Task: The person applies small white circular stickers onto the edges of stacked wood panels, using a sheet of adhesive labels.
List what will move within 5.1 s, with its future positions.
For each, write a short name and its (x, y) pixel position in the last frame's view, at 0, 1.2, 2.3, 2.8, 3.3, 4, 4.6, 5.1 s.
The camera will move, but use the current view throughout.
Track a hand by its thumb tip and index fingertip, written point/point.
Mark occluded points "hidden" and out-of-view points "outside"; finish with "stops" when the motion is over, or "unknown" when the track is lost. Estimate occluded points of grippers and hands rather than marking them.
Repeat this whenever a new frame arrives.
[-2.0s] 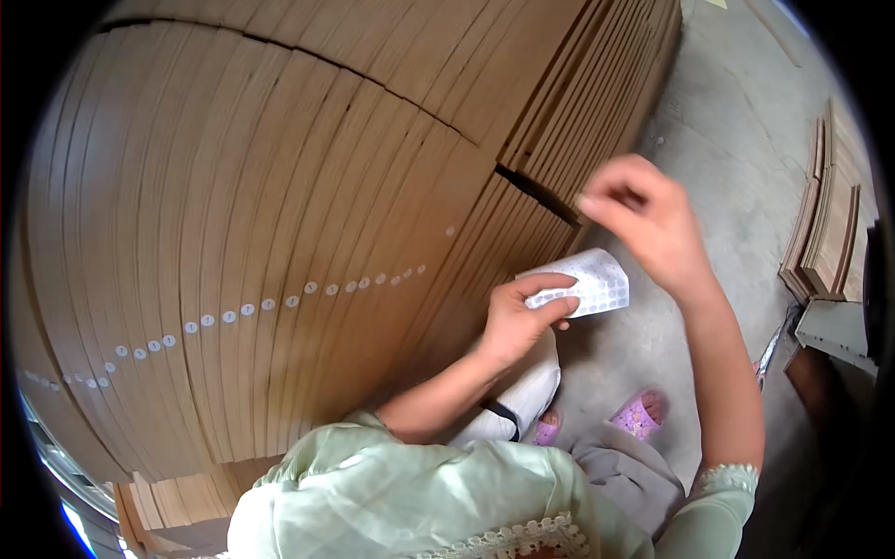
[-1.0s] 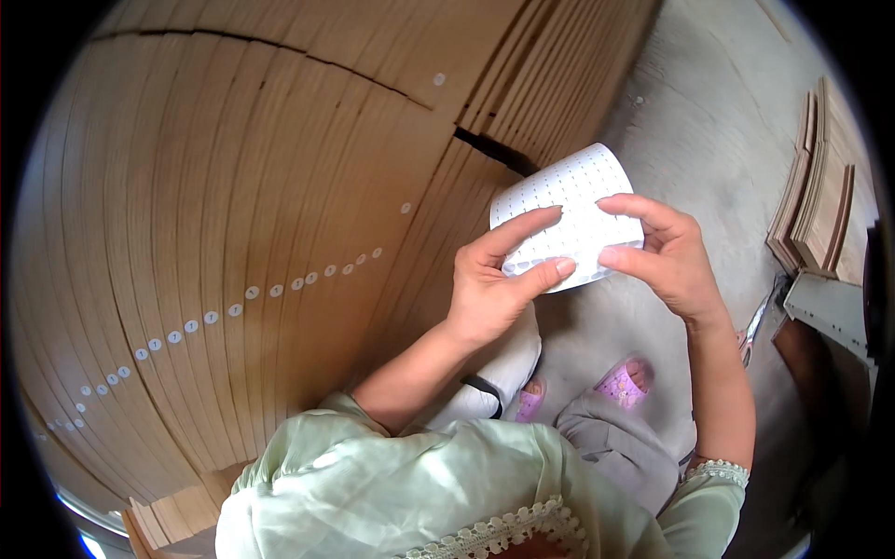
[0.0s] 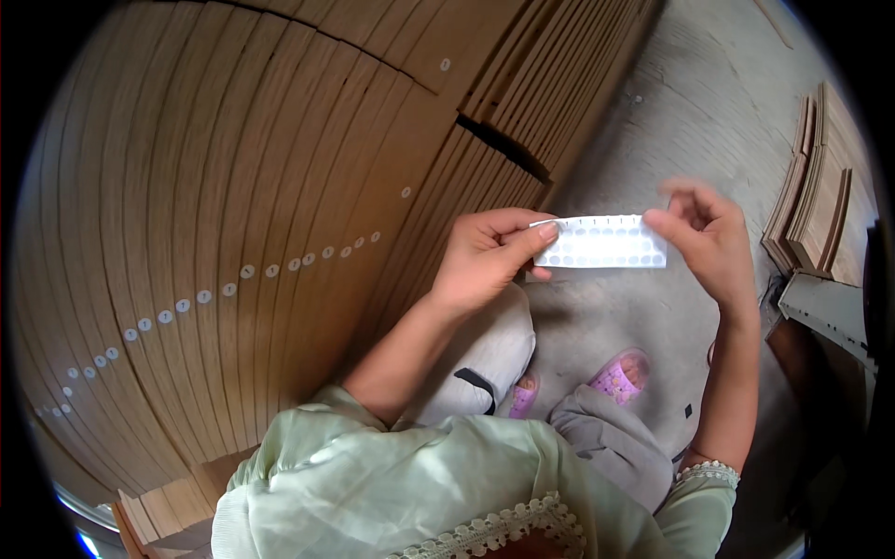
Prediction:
white sticker sheet: (601, 242) (578, 246) (556, 269) (519, 260) (550, 237) (540, 249) (534, 226) (540, 241)
left hand: (552, 231)/(560, 225) (525, 267)/(538, 231) (525, 276)/(526, 236) (522, 265)/(527, 223) (510, 270)/(525, 224) (520, 257)/(513, 213) (505, 262)/(521, 218) (514, 252)/(517, 220)
right hand: (663, 210)/(659, 206) (536, 261)/(537, 253) (454, 45)/(459, 17) (528, 247)/(523, 237) (520, 262)/(521, 249) (448, 37)/(449, 34) (511, 259)/(514, 247) (447, 39)/(447, 25)

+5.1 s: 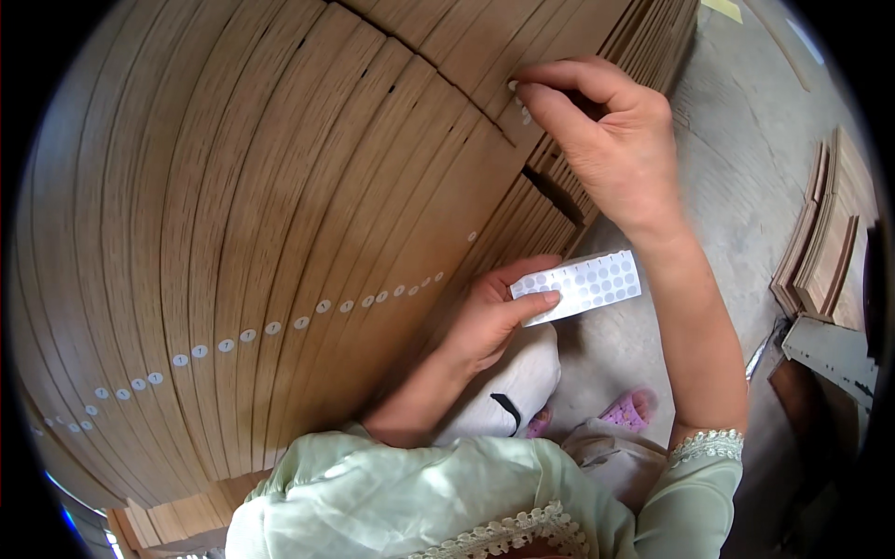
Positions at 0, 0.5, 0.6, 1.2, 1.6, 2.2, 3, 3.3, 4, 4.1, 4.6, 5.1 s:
white sticker sheet: (579, 286) (583, 295) (582, 296) (591, 289) (578, 299) (577, 296) (576, 303) (578, 303) (576, 305) (577, 300) (566, 300) (575, 284)
small round white sticker: hidden hidden hidden hidden hidden (533, 103) (497, 44) stops
small round white sticker: hidden hidden hidden hidden hidden (554, 125) hidden hidden (487, 25) stops
left hand: (557, 296)/(558, 264) (573, 299)/(568, 257) (576, 301)/(572, 256) (585, 306)/(591, 276) (570, 312)/(585, 274) (550, 320)/(562, 272) (550, 322)/(561, 275) (554, 324)/(565, 278) (558, 322)/(563, 278) (564, 316)/(563, 275) (567, 305)/(571, 273) (558, 295)/(555, 257)
right hand: (534, 96)/(532, 80) (593, 82)/(604, 80) (607, 171)/(612, 165) (597, 320)/(593, 304) (593, 317)/(593, 305) (537, 76)/(521, 74) (523, 45)/(525, 12) (556, 11)/outside outside (591, 24)/(615, 6) (591, 308)/(592, 296) (534, 85)/(535, 81)

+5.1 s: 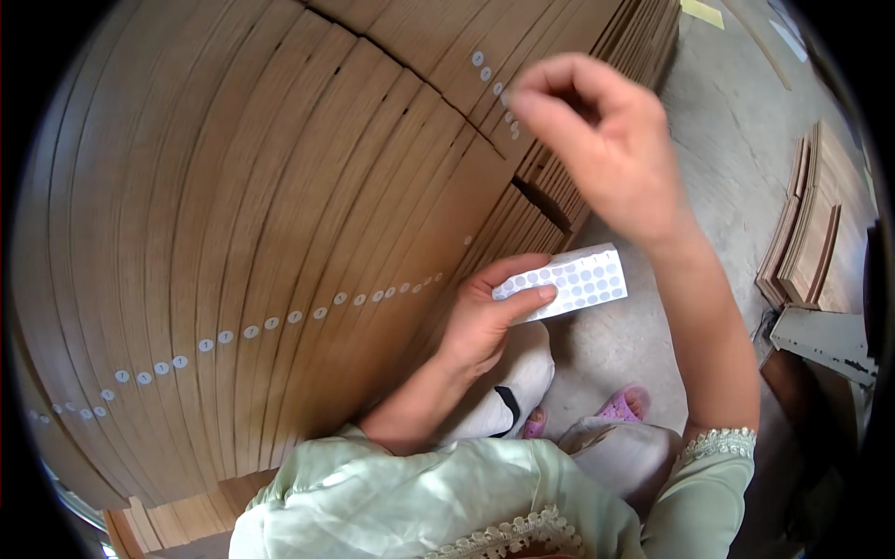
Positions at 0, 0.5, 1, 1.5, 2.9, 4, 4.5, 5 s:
white sticker sheet: (565, 282) (573, 273) (572, 271) (570, 267) (565, 277) (563, 267) (573, 266) (603, 267)
left hand: (549, 292)/(546, 259) (558, 289)/(550, 251) (566, 285)/(560, 254) (558, 280)/(556, 249) (548, 285)/(548, 255) (543, 283)/(541, 250) (561, 301)/(549, 242) (591, 306)/(594, 256)
right hand: (525, 106)/(526, 102) (532, 32)/(555, 42) (631, 276)/(623, 260) (620, 290)/(619, 281) (444, 15)/outside (484, 8)/(475, 5) outside/(529, 2) (646, 301)/(644, 245)

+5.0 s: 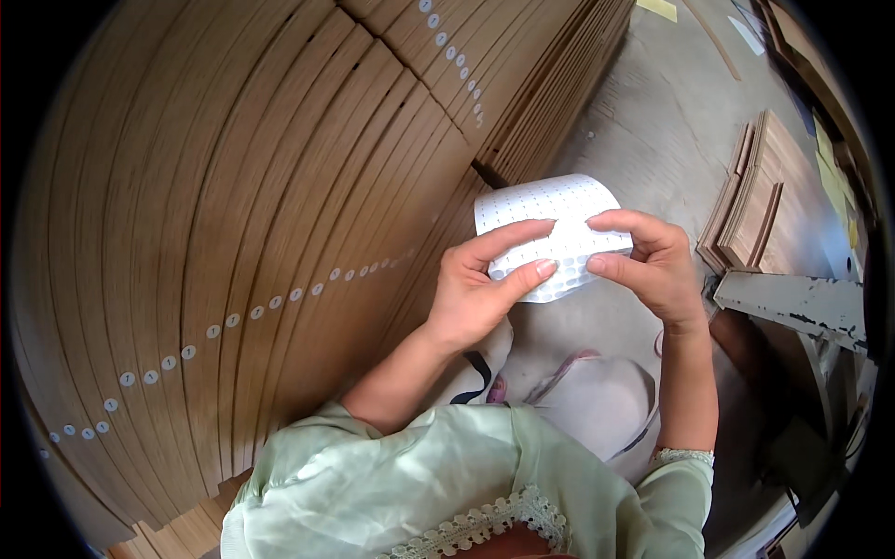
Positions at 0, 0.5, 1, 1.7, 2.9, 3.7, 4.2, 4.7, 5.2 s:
white sticker sheet: (557, 236) (569, 250) (581, 276) (566, 267) (554, 271) (559, 276) (553, 274) (563, 275) (548, 273)
left hand: (549, 270)/(548, 227) (553, 266)/(555, 236) (555, 257)/(562, 248) (554, 253)/(554, 222) (518, 290)/(522, 245) (519, 289)/(526, 249) (518, 283)/(524, 247) (533, 276)/(527, 224) (538, 270)/(540, 234)
right hand: (596, 263)/(592, 217) (603, 257)/(607, 236) (625, 247)/(618, 245) (583, 245)/(579, 227) outside outside outside (512, 34)/(526, 29) (551, 253)/(553, 245)

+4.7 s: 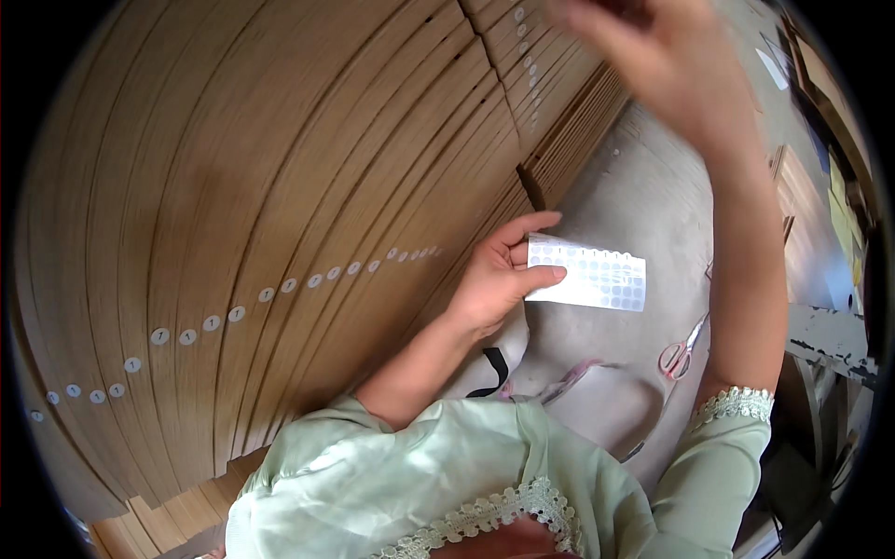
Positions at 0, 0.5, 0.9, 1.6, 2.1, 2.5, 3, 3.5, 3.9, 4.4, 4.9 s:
white sticker sheet: (587, 274) (574, 271) (582, 254) (580, 227) (574, 231) (563, 240) (575, 259) (570, 271) (568, 267) stops
left hand: (561, 272)/(557, 223) (565, 267)/(567, 235) (566, 245)/(555, 197) (582, 235)/(578, 200) (578, 239)/(578, 200) (564, 238)/(573, 208) (554, 259)/(567, 226) (551, 270)/(565, 237) stops
right hand: (579, 45)/(591, 42) (579, 252)/(582, 244) outside (619, 211)/(609, 193) (604, 222)/(593, 210) (602, 252)/(597, 238) outside outside outside unknown

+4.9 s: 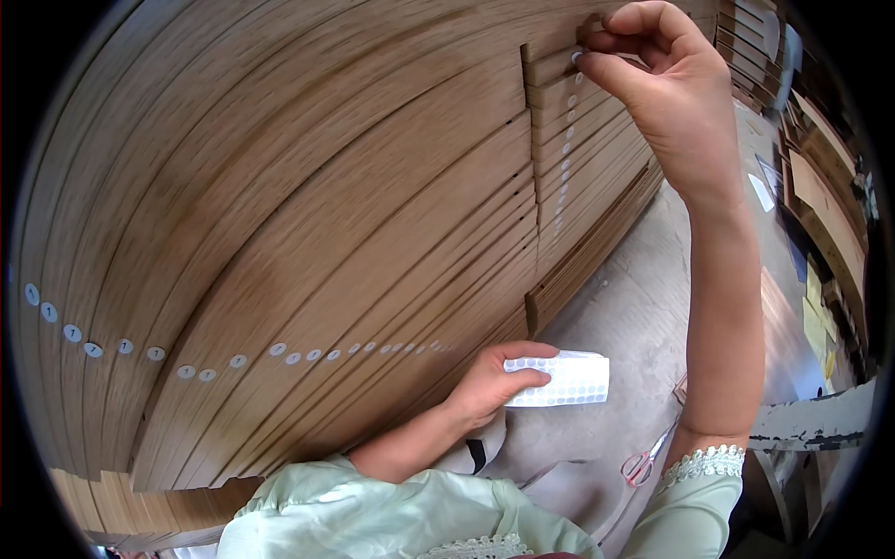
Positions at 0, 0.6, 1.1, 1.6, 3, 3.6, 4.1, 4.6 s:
white sticker sheet: (559, 379) (564, 351) (565, 350) (566, 346) (566, 363) (552, 365) (564, 366) (558, 357)
left hand: (546, 379)/(554, 355) (561, 363)/(560, 337) (560, 365)/(560, 340) (558, 370)/(559, 349) (552, 367)/(554, 338) (540, 370)/(545, 342) (549, 367)/(554, 341) (548, 362)/(552, 332)
right hand: (586, 52)/(613, 32) (620, 336)/(619, 330) (615, 345)/(611, 336) (621, 351)/(619, 338) (612, 348)/(611, 345) (577, 48)/(569, 50) (633, 31)/(638, 17) (628, 8)/outside

